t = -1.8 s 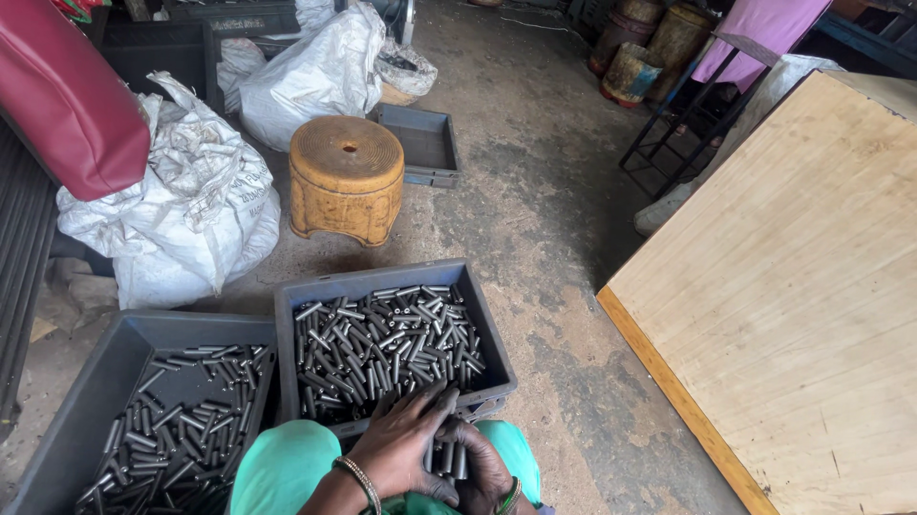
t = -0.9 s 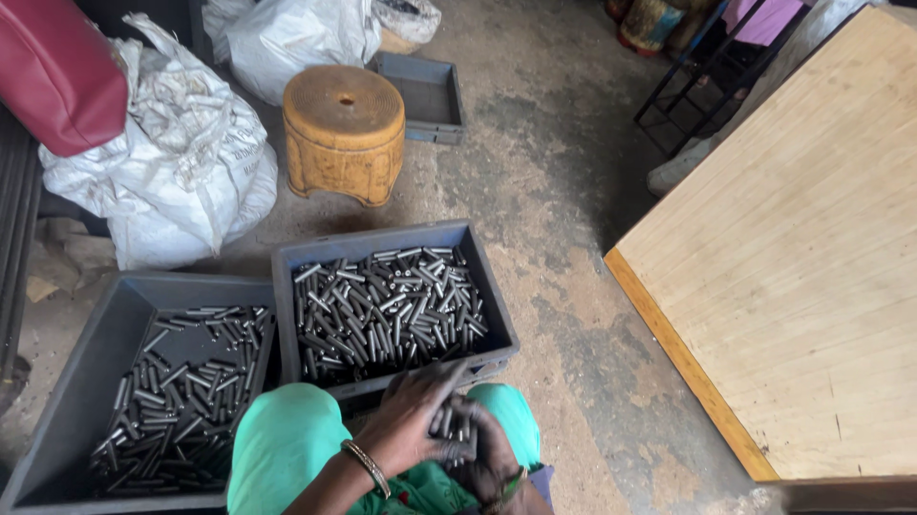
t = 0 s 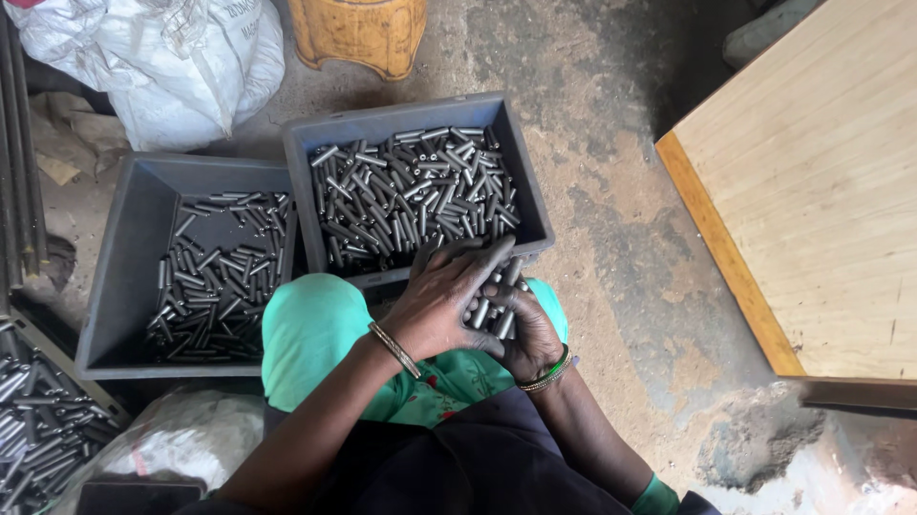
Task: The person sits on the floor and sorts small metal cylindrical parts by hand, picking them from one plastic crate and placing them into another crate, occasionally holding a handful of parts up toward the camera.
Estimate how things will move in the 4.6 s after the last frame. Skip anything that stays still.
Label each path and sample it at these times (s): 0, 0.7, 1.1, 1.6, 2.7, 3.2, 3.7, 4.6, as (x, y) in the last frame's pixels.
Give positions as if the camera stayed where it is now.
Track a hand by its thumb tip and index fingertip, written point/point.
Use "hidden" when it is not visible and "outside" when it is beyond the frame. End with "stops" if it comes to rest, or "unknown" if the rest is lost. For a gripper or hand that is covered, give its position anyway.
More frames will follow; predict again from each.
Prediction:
handful of metal tubes: (494, 303) (496, 321) (497, 317) (527, 303) (824, 367) (826, 368) (855, 392) (903, 409)
left hand: (493, 359)/(504, 244) (497, 359)/(520, 281) (498, 359)/(521, 272) (449, 234)/(514, 228) (338, 204)/(348, 204) (335, 210)/(340, 207) (334, 213)/(334, 207) (344, 222)/(332, 207)
right hand: (490, 289)/(482, 274) (491, 300)/(492, 253) (493, 300)/(499, 256) (480, 297)/(566, 248) outside/(852, 306) outside/(862, 304) outside/(858, 333) (846, 326)/outside

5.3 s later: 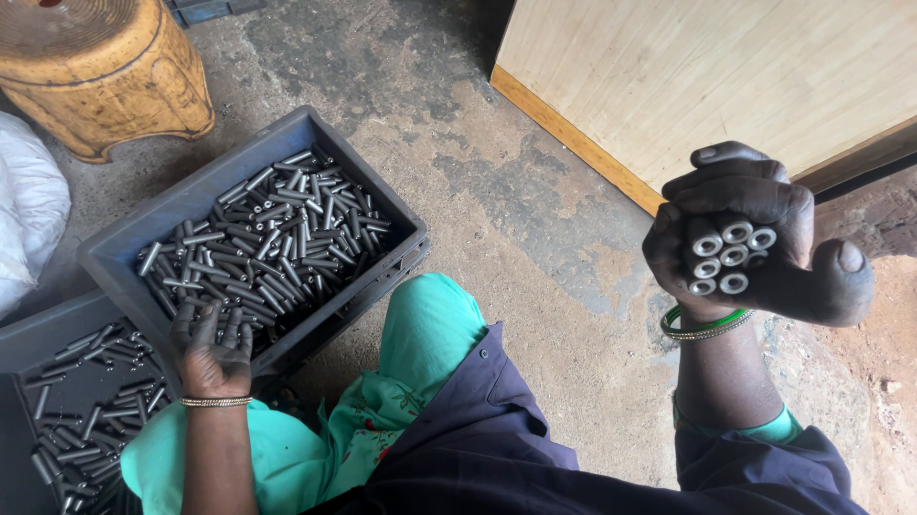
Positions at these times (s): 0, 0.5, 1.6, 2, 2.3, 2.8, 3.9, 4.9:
handful of metal tubes: (728, 256) (722, 236) (501, 247) (447, 256) hidden hidden hidden hidden
left hand: (215, 309)/(190, 298) (215, 308)/(187, 299) (222, 303)/(198, 298) (217, 299)/(196, 292) (211, 296)/(189, 292) outside (160, 369)/(100, 450) (195, 370)/(145, 389)
right hand: (678, 234)/(729, 230) (641, 192)/(775, 212) (499, 206)/(504, 207) (437, 228)/(440, 227) (378, 178)/(375, 181) (268, 282)/(261, 237) (336, 297)/(324, 262) (354, 294)/(342, 268)

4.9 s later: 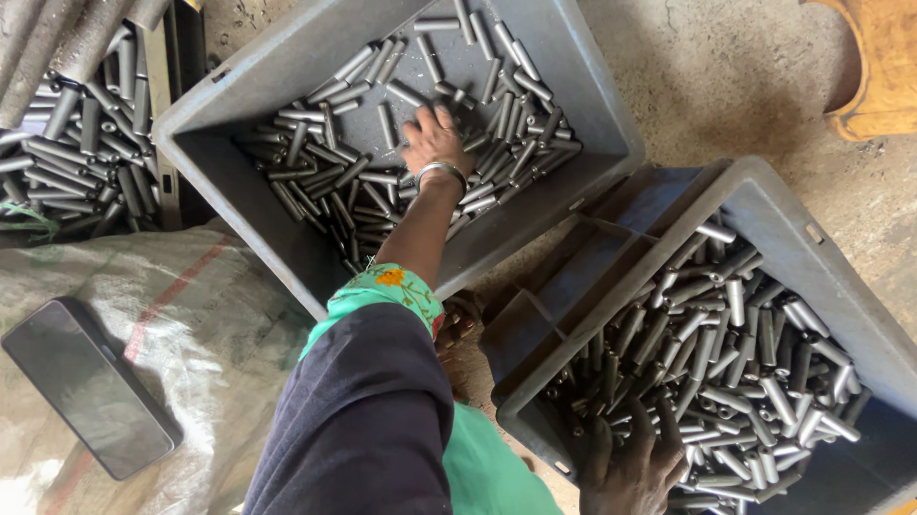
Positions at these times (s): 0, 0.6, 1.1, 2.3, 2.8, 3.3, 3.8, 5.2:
handful of metal tubes: hidden (444, 122) (409, 124) outside outside outside outside outside
left hand: (465, 161)/(437, 104) (458, 147)/(456, 108) (438, 146)/(431, 124) outside outside outside outside/(679, 510) outside
right hand: (597, 426)/(632, 401) (600, 424)/(621, 401) (596, 404)/(616, 387) outside outside outside outside outside

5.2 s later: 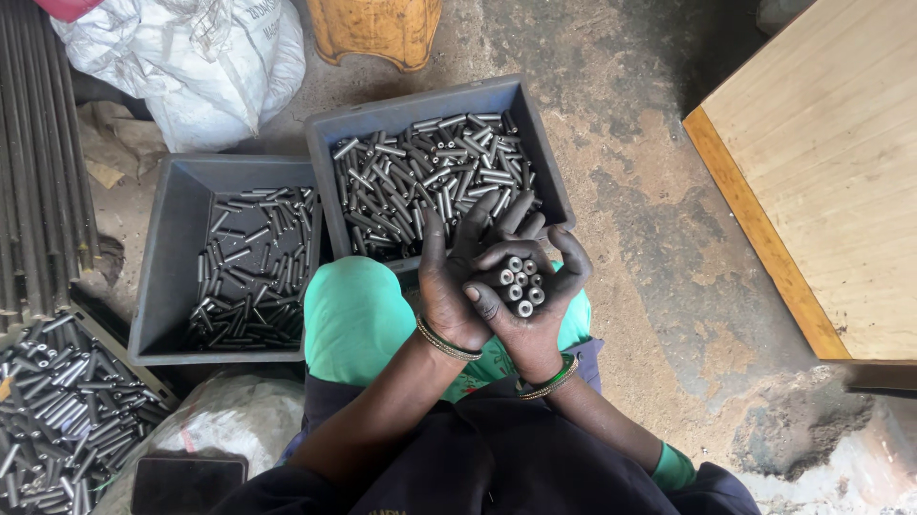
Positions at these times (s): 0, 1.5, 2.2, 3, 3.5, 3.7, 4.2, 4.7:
handful of metal tubes: (521, 285) (812, 330) (844, 376) (813, 307) (809, 301) (749, 289) (539, 184) hidden
left hand: (418, 214)/(495, 193) (362, 200)/(374, 202) (361, 204)/(361, 201) (359, 204)/(363, 201) (364, 206)/(361, 200) (362, 205)/(363, 199) (437, 226)/(416, 207) (438, 295)/(451, 247)
right hand: (466, 290)/(551, 232) (908, 342)/(837, 242) (826, 345)/(879, 294) (868, 268)/(862, 277) (848, 268)/(849, 266) (795, 261)/(801, 276) (602, 180)/(622, 155) (553, 269)/(557, 259)

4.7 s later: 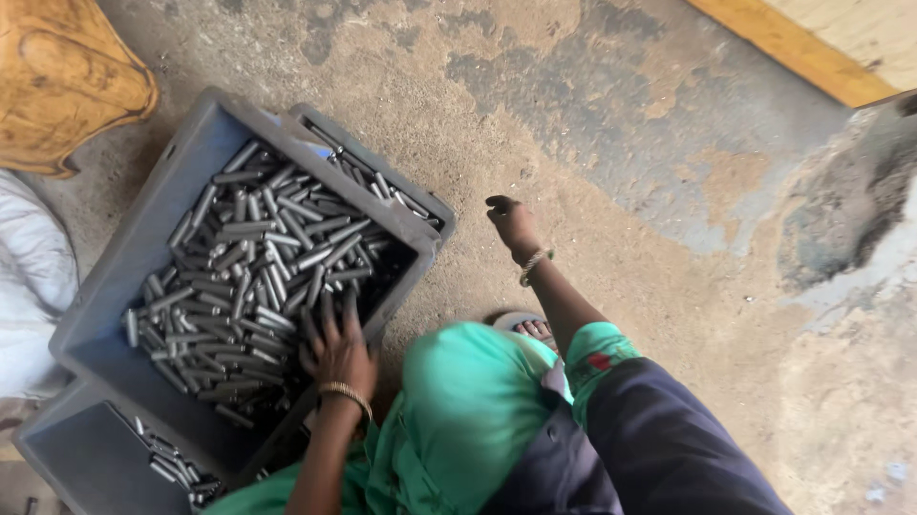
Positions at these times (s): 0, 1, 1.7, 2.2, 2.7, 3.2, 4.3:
single metal tube: hidden (474, 225) (542, 259) (524, 396) (334, 355) hidden hidden
left hand: (378, 346)/(351, 291) (381, 370)/(357, 313) (383, 304)/(340, 261) (203, 324)/(149, 306) (129, 309)/(81, 323) (109, 338)/(62, 349) (304, 341)/(269, 369)
right hand: (481, 207)/(479, 191) (489, 228)/(479, 216) (534, 274)/(548, 267) (499, 419)/(528, 444) (332, 353)/(330, 353) (269, 291)/(251, 265) (346, 327)/(319, 300)

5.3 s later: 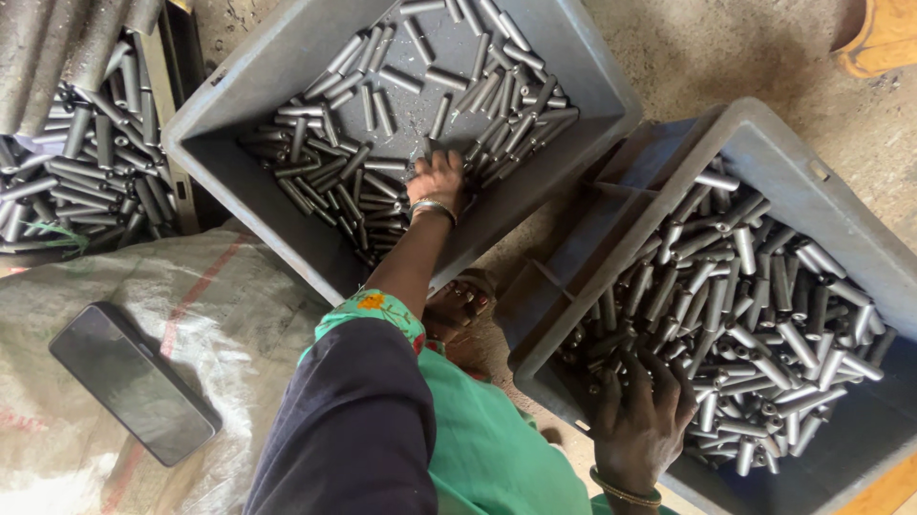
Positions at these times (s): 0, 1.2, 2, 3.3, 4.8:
handful of metal tubes: (437, 162) (415, 134) (722, 489) (730, 456) outside
left hand: (450, 180)/(452, 146) (415, 90)/(414, 91) outside/(767, 481) (746, 466)/(748, 427) outside
right hand: (612, 375)/(629, 355) (601, 337)/(615, 324) (769, 457)/(747, 461) (824, 474)/(793, 441) outside/(644, 492)

